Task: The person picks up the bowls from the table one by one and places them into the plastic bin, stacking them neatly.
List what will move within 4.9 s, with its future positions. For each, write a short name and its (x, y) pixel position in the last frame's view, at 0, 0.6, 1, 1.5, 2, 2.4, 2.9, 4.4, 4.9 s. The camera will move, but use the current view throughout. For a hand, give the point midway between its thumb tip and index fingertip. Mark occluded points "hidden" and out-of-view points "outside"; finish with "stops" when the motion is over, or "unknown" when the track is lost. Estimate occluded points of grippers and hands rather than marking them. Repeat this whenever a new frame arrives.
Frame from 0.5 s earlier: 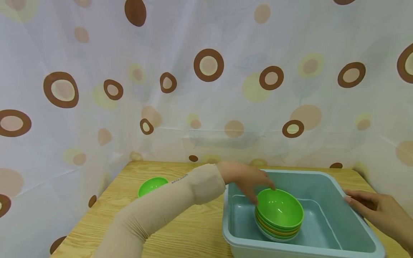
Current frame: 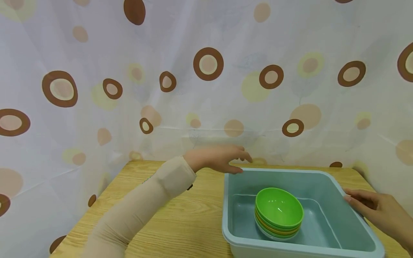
green plastic bowl: (154, 191) (154, 191) (154, 191) (154, 191) (154, 190) (153, 190) (156, 191) (193, 167) (220, 165)
left hand: (249, 168) (208, 165) (183, 174) (174, 182) (170, 184) (170, 185) (173, 185) (207, 166) (235, 165)

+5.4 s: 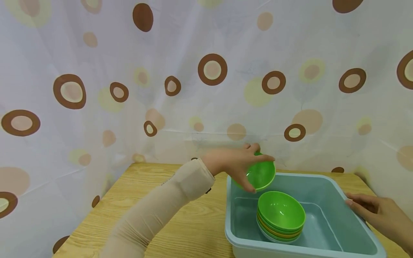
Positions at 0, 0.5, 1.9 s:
green plastic bowl: (255, 173) (279, 190) (282, 209)
left hand: (267, 174) (291, 194) (298, 211)

